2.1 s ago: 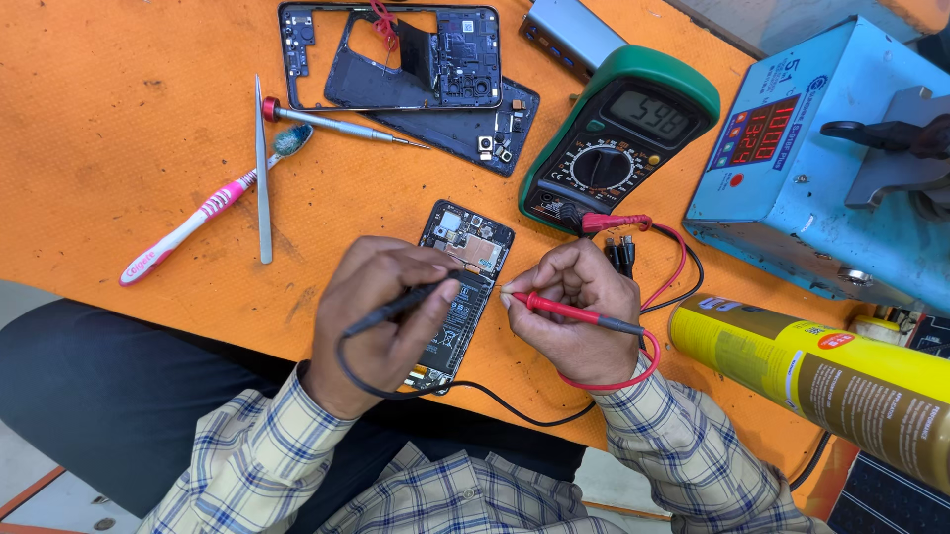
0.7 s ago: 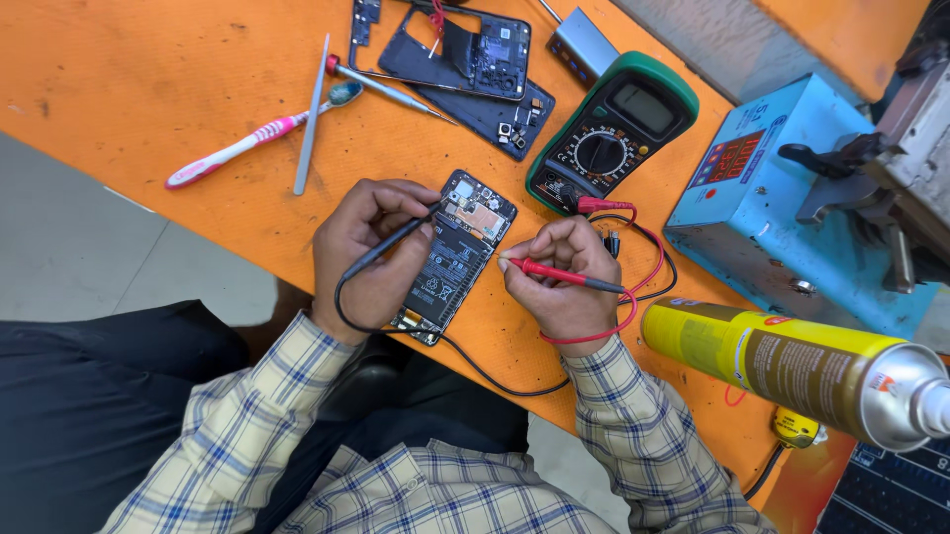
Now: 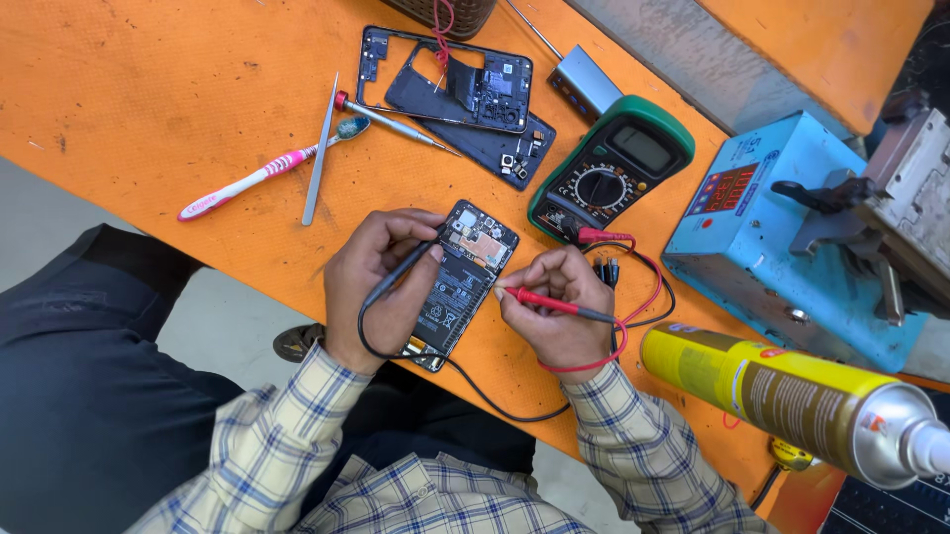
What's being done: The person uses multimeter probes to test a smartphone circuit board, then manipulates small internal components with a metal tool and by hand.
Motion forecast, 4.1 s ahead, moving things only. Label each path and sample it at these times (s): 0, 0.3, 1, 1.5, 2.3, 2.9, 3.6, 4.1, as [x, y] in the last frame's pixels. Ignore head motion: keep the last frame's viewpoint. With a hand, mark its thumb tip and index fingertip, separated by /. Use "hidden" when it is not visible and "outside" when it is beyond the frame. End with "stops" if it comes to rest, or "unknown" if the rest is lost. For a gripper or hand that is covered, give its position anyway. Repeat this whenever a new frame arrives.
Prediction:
black multimeter probe: [399, 268] [415, 235] [422, 229] [423, 228] [422, 230] [428, 250] stops
left hand: [434, 252]/[424, 235] [446, 230]/[439, 201] [455, 228]/[447, 215] [454, 225]/[446, 209] [457, 224]/[450, 208] [459, 237]/[451, 221] stops

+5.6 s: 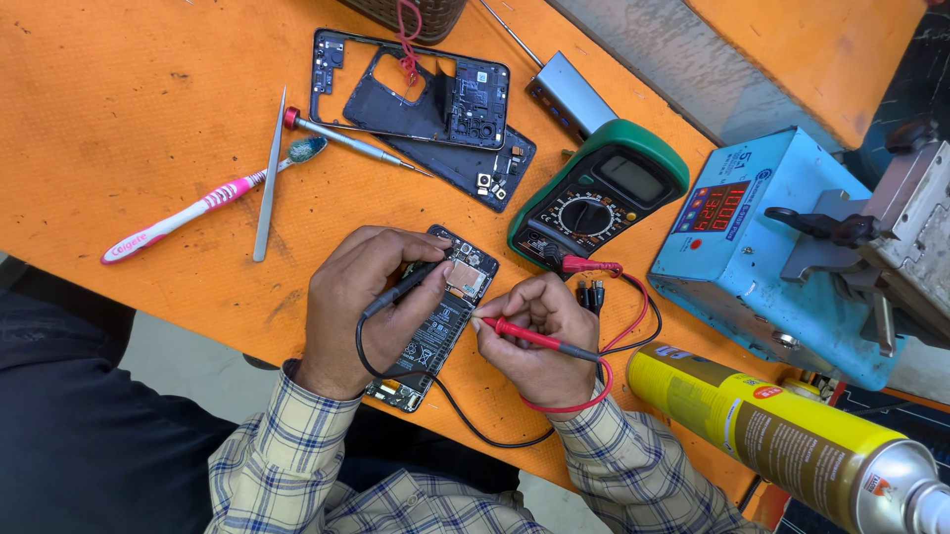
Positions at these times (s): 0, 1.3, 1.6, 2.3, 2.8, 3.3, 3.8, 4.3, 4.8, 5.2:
black multimeter probe: [404, 286] [402, 290] [402, 291] [425, 291] [429, 289] [429, 293] [427, 291] [428, 292] [389, 267] [356, 367]
left hand: [444, 270]/[433, 251] [448, 273]/[440, 247] [441, 271]/[440, 247] [463, 283]/[450, 262] [468, 280]/[456, 259] [467, 283]/[457, 260] [466, 281]/[453, 260] [464, 282]/[452, 262] [433, 258]/[422, 234] [402, 334]/[397, 301]

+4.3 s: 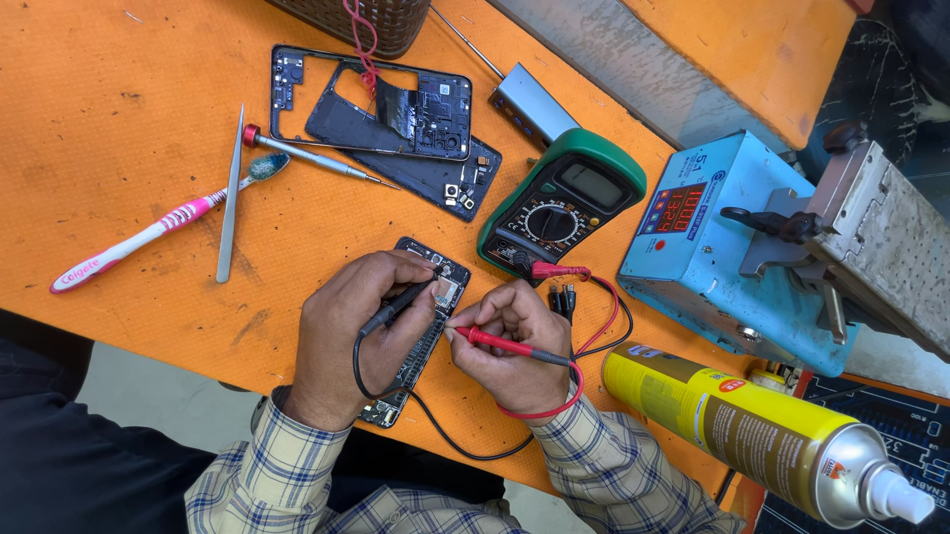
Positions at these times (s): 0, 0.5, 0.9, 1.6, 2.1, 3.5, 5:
black multimeter probe: [396, 306] [355, 283] [323, 388] [321, 321] [319, 320] [349, 332] [353, 330]
left hand: [433, 293]/[419, 274] [399, 271]/[387, 248] [370, 351]/[362, 318] [366, 308]/[350, 288] [367, 302]/[351, 301] [385, 319]/[371, 302] [390, 321]/[375, 304]

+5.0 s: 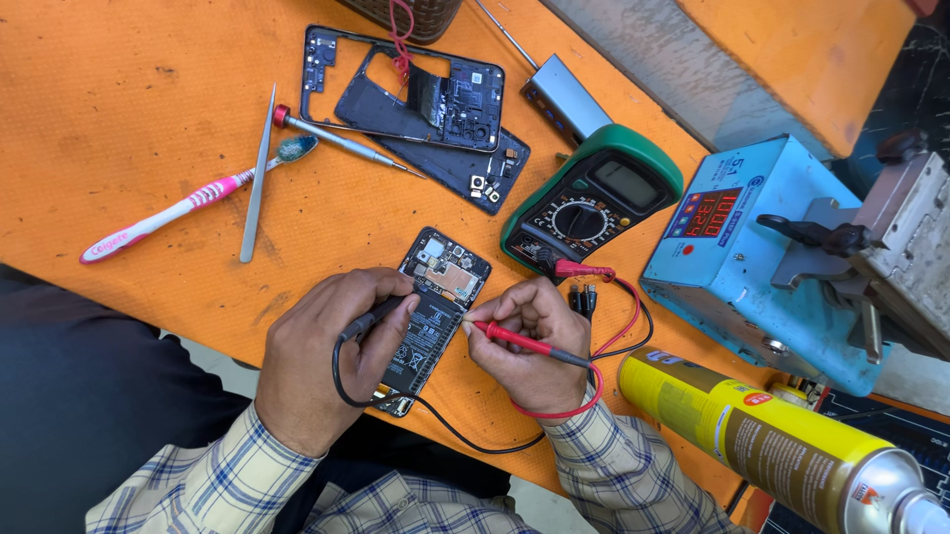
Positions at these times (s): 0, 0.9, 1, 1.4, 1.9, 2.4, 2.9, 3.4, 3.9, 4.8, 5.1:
black multimeter probe: [373, 316] [368, 314] [370, 315] [372, 316] [375, 313] [376, 311] [376, 315] [377, 326] [383, 330] [392, 327] [391, 329]
left hand: [410, 309]/[397, 291] [409, 307]/[396, 288] [408, 308]/[395, 289] [409, 308]/[396, 290] [410, 305]/[395, 285] [411, 307]/[396, 284] [412, 307]/[394, 288] [419, 313]/[407, 289] [424, 319]/[410, 300] stops

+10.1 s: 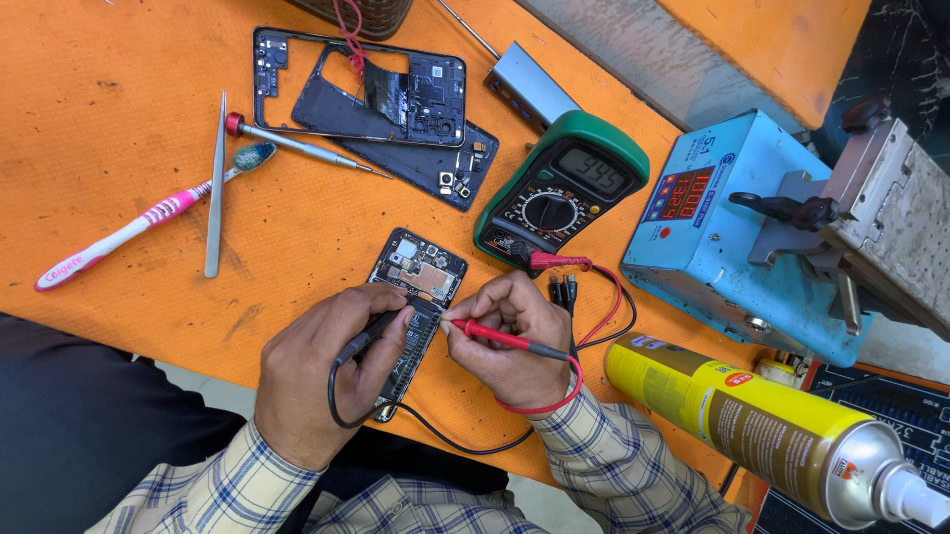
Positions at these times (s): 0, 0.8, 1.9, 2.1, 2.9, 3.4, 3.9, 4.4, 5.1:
black multimeter probe: [368, 335] [362, 333] [369, 329] [362, 335] [391, 361] stops
left hand: [408, 319]/[389, 302] [406, 319]/[382, 308] [408, 317]/[383, 302] [407, 319]/[386, 304] [423, 336]/[405, 321] [425, 335]/[407, 320] [430, 337]/[410, 321] [426, 334]/[410, 317] [426, 335]/[408, 312]

